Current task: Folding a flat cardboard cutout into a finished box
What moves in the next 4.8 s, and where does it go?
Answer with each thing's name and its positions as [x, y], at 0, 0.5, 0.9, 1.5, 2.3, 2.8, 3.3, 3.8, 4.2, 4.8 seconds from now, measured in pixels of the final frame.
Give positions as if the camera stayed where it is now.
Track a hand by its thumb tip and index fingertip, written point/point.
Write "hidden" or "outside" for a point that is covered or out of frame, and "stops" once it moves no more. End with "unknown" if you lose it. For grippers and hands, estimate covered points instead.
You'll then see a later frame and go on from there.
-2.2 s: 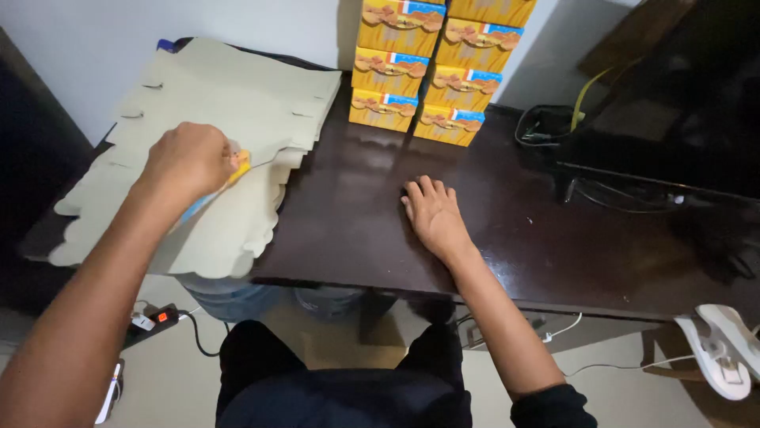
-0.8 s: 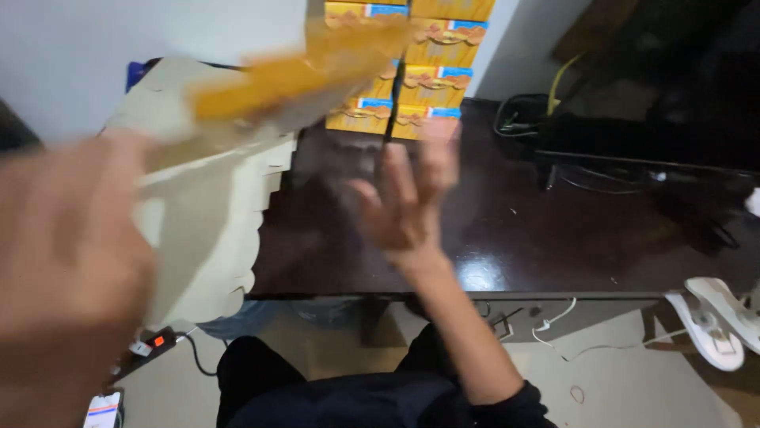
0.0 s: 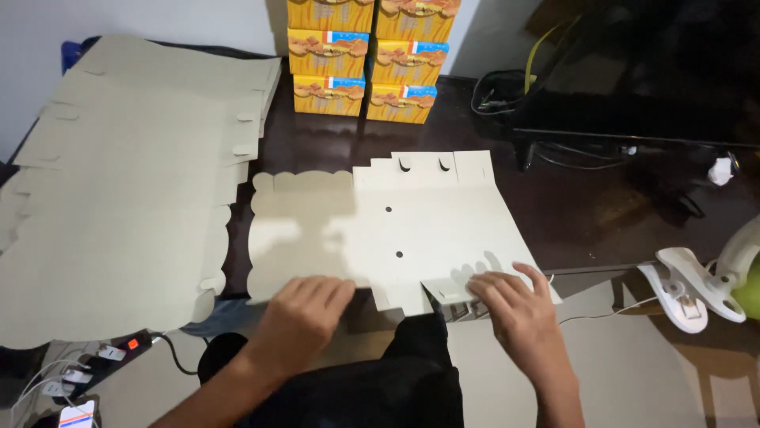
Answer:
yellow and blue printed cardboard box cutout: [386, 232] [382, 225] [381, 217] [379, 219] [375, 219] [367, 218] [365, 215] [366, 212] [369, 213] [364, 210]
left hand: [342, 296]/[350, 282] [393, 289]/[395, 252] [391, 256]/[395, 233] [369, 278]/[376, 262] [229, 236]/[234, 219] [228, 222]/[228, 208] [429, 298]/[453, 256] [450, 287]/[452, 295] [452, 321]/[446, 305] [453, 307]/[442, 266]
right hand: [492, 295]/[472, 284] [462, 252]/[462, 249] [451, 255]/[443, 231] [522, 358]/[504, 272] [512, 291]/[490, 299] [503, 277]/[486, 264] [500, 262]/[499, 254] [494, 272]/[498, 263] [507, 287]/[496, 278] [460, 270]/[444, 250]

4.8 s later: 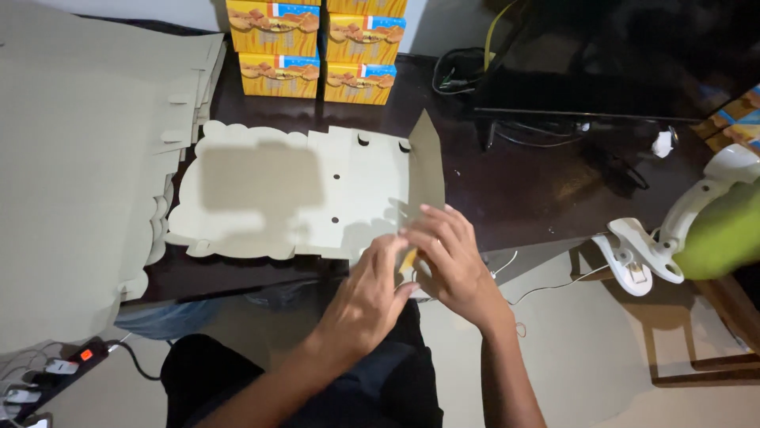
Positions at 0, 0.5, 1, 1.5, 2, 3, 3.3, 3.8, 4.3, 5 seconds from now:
yellow and blue printed cardboard box cutout: [323, 196] [323, 196] [326, 198] [326, 208] [326, 218] [310, 213] [311, 211] [322, 200] [322, 196] [360, 172]
left hand: [419, 289]/[407, 249] [406, 248]/[437, 228] [422, 240]/[435, 239] [423, 239]/[441, 234] [441, 255]/[451, 234] [426, 232]/[428, 234] [421, 230]/[421, 217] [337, 270]/[348, 240] [349, 249]/[355, 242] [423, 282]/[424, 272]
right hand: [425, 253]/[408, 234] [420, 303]/[435, 266] [434, 267]/[431, 268] [446, 251]/[440, 257] [447, 245]/[448, 247] [436, 230]/[466, 204] [424, 234]/[442, 205] [431, 226]/[433, 201] [409, 227]/[397, 231] [421, 232]/[417, 233]

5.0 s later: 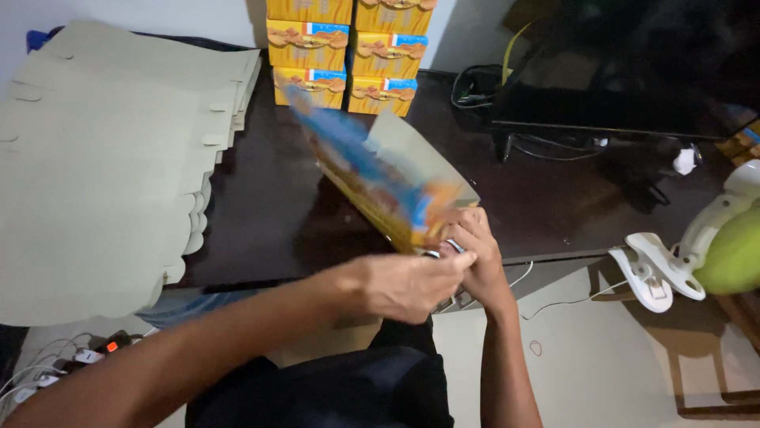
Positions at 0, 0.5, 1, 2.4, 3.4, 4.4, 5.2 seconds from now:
yellow and blue printed cardboard box cutout: [380, 178] [378, 177] [369, 191] [396, 171] [397, 170] [375, 175] [393, 178]
left hand: [438, 285]/[439, 276] [417, 237]/[419, 237] [407, 240]/[407, 237] [469, 217]/[467, 221] [443, 210]/[438, 222] [443, 224]/[436, 221] [421, 252]/[430, 232]
right hand: [437, 238]/[432, 239] [451, 243]/[446, 245] [457, 240]/[449, 245] [441, 246]/[436, 256] [435, 240]/[450, 240] [409, 241]/[422, 242] [408, 245]/[420, 234]

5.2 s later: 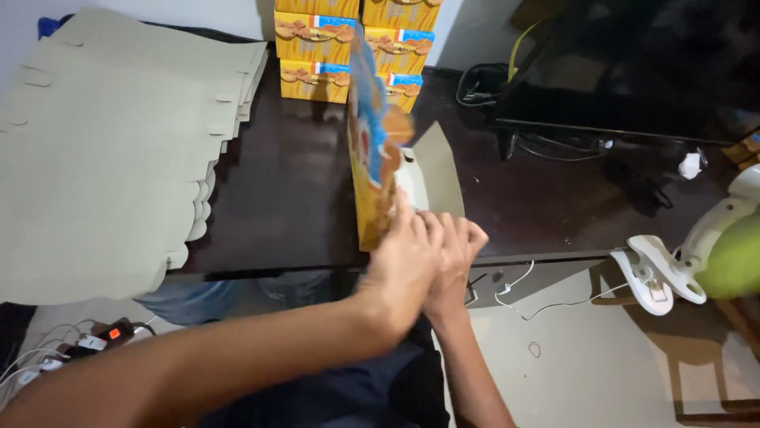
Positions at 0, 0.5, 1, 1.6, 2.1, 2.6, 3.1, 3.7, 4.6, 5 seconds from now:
yellow and blue printed cardboard box cutout: [392, 172] [372, 166] [384, 187] [379, 160] [375, 160] [370, 162] [367, 161] [361, 167] [362, 167] [378, 166]
left hand: [418, 247]/[428, 227] [376, 238]/[431, 240] [343, 244]/[362, 234] [330, 179]/[307, 180] [309, 177]/[301, 186] [310, 179]/[299, 188] [303, 175]/[279, 135] [278, 150]/[260, 105] [288, 146]/[279, 96] [338, 152]/[312, 93]
right hand: [405, 239]/[418, 229] [369, 206]/[353, 219] [349, 219]/[343, 224] [327, 178]/[323, 184] [327, 179]/[326, 185] [327, 182]/[326, 188] [319, 191]/[318, 194] [434, 197]/[430, 191] [393, 214]/[401, 195] [408, 211]/[421, 210]

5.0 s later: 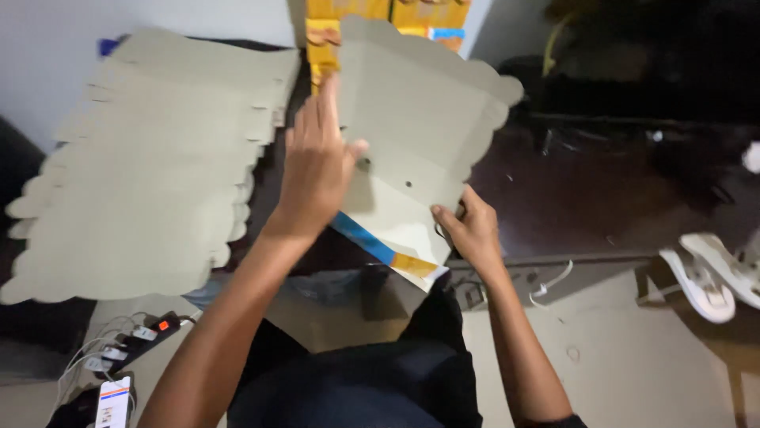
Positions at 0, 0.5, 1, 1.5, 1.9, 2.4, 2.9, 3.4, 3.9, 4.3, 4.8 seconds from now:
yellow and blue printed cardboard box cutout: [406, 166] [386, 164] [379, 157] [376, 161] [373, 160] [377, 159] [392, 164] [379, 161] stops
left hand: [367, 154]/[341, 97] [401, 259]/[386, 257] [412, 249]/[396, 247] [416, 253]/[398, 253] [423, 259]/[408, 257] [416, 248]/[404, 246] [399, 234]/[408, 225] [395, 240]/[418, 219] [380, 244]/[404, 221] [381, 244]/[399, 224] [390, 257]/[407, 225]
right hand: [438, 211]/[451, 209] [481, 238]/[491, 222] [431, 274]/[434, 248] [435, 208]/[432, 188] [418, 200]/[419, 181] [441, 207]/[443, 168] [421, 289]/[416, 257] [419, 251]/[416, 250] [399, 249]/[399, 242] stops

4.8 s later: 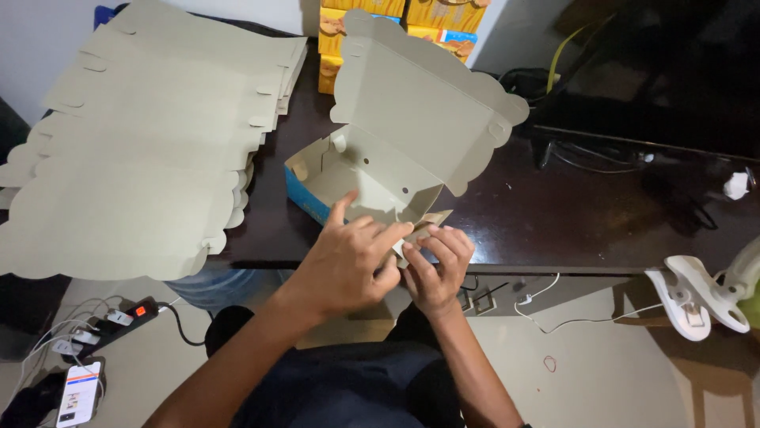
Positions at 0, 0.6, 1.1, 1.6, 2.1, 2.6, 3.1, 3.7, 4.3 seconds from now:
yellow and blue printed cardboard box cutout: [389, 164] [389, 161] [388, 153] [374, 158] [372, 158] [361, 156] [353, 158] [358, 154] [382, 163]
left hand: [391, 260]/[411, 229] [396, 249]/[400, 228] [366, 214]/[353, 223] [372, 229]/[359, 225] [394, 194]/[388, 194] [384, 204]/[377, 210] [387, 200]/[370, 213] [398, 194]/[372, 216] [411, 213]/[382, 228]
right hand: [400, 256]/[404, 246] [410, 255]/[435, 231] [437, 218]/[449, 203] [405, 241]/[414, 198] [404, 232]/[412, 211] [384, 224]/[389, 215] [390, 224]/[393, 222] [392, 227]/[394, 228] [401, 234]/[403, 234]

